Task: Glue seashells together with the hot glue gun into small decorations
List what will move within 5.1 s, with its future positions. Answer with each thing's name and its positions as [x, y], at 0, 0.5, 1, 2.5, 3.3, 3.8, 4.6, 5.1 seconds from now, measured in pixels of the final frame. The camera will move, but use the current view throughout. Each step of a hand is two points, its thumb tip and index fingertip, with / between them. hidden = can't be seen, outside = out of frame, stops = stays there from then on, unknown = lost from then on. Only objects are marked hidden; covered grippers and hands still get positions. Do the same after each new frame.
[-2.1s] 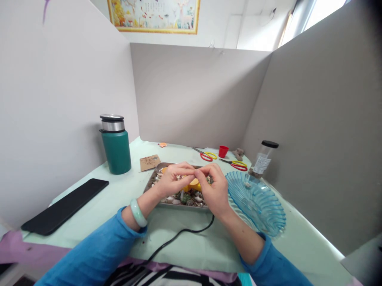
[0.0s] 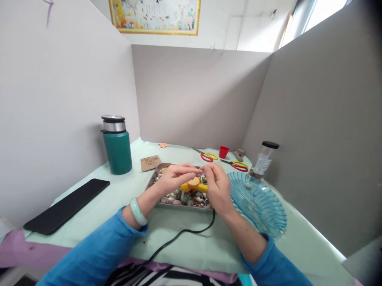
yellow hot glue gun: [193, 188] [193, 188] [193, 187] [236, 151] [211, 149] [211, 156] stops
orange seashell decoration: [194, 181] [194, 181] [194, 181] [205, 186] [192, 169] [193, 172] [193, 174] [192, 175]
left hand: [195, 176]/[203, 175] [195, 175]/[196, 175] [180, 160]/[189, 172] [210, 181]/[202, 180] [198, 164]/[194, 162] [198, 167]/[197, 163] [197, 166]/[197, 167] [198, 168]/[197, 168]
right hand: [208, 168]/[202, 174] [202, 172]/[207, 184] [197, 192]/[205, 188] [224, 157]/[226, 167] [202, 161]/[203, 161] [202, 165]/[203, 168] stops

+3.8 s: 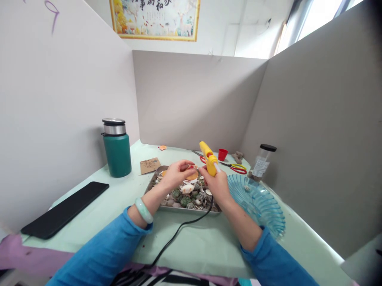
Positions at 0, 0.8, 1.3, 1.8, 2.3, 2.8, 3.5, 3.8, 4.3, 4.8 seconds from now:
yellow hot glue gun: [209, 159] [208, 160] [207, 160] [206, 161] [207, 160] [205, 161] [204, 162] [191, 184] [192, 190] [192, 190]
orange seashell decoration: [192, 174] [192, 177] [191, 178] [191, 179] [191, 177] [190, 178] [178, 160] [181, 161] [193, 172] [194, 172]
left hand: [197, 170]/[196, 166] [196, 168]/[196, 169] [197, 171]/[196, 171] [197, 171]/[196, 172] [196, 168]/[195, 170] [196, 169]/[195, 172] [181, 156]/[178, 157] [182, 156]/[180, 158] [195, 167]/[193, 167] [195, 166]/[194, 167]
right hand: [201, 167]/[202, 170] [200, 169]/[202, 172] [200, 170]/[202, 172] [199, 171]/[201, 173] [199, 170]/[201, 172] [199, 171]/[200, 172] [198, 171]/[202, 176] [194, 192]/[200, 188] [203, 166]/[203, 168] [204, 168]/[203, 174]

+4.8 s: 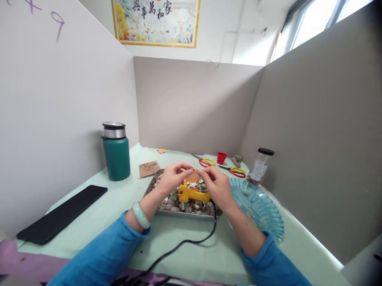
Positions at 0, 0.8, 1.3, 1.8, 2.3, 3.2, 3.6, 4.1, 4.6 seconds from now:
right hand: [202, 172]/[202, 178] [203, 174]/[201, 178] [203, 174]/[200, 172] [205, 174]/[202, 174] [204, 175]/[201, 172] [206, 171]/[203, 172] [201, 175]/[201, 169] [205, 173]/[202, 172] [203, 174]/[201, 173]

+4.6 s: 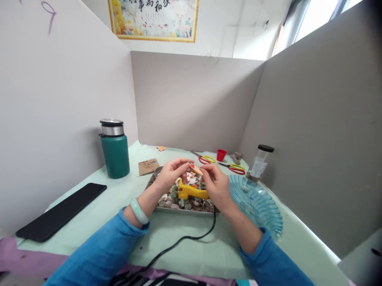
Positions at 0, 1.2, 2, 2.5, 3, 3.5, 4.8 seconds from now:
orange seashell decoration: [196, 169] [194, 176] [193, 173] [195, 175] [200, 177] [197, 169] [195, 172]
left hand: [190, 165]/[194, 163] [195, 171]/[194, 168] [192, 167]/[192, 164] [191, 172]/[197, 162] [192, 175]/[190, 173] [193, 168]/[191, 165] [193, 169]/[192, 169]
right hand: [203, 171]/[201, 170] [201, 172]/[198, 172] [198, 173]/[199, 178] [198, 170]/[198, 178] [197, 173]/[194, 184] [201, 169]/[200, 169] [201, 169]/[199, 169]

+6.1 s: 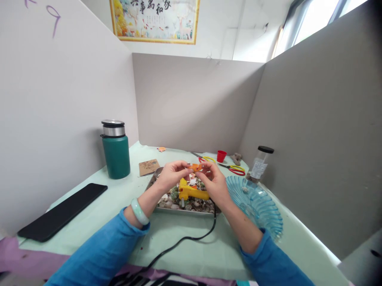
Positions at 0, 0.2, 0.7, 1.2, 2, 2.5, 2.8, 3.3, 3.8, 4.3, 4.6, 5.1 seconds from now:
right hand: [197, 172]/[200, 166] [200, 171]/[200, 165] [199, 174]/[196, 168] [199, 174]/[193, 169] [201, 173]/[202, 172] [198, 175]/[199, 174] [197, 175]/[199, 175] [197, 175]/[198, 176] [197, 175]/[195, 176] [199, 172]/[198, 170] [201, 171]/[199, 172] [202, 169]/[201, 166]

